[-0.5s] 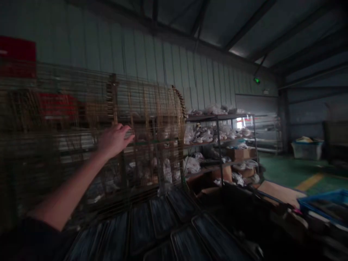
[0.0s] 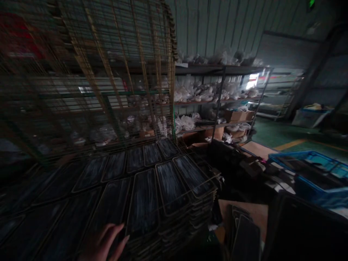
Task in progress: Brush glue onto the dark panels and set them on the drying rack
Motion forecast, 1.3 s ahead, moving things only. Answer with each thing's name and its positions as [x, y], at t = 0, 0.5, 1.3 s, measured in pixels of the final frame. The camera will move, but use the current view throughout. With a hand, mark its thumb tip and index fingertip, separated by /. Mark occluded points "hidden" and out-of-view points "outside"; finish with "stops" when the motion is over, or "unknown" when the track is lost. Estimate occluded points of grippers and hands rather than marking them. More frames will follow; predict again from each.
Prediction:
dark rounded rectangular panel: hidden [248, 216] [180, 200]
hinged wire drying rack shelf: [111, 196] [108, 209] [113, 194]
left hand: [127, 242]/[126, 230] [122, 253]/[125, 240] [177, 191]/[176, 181]

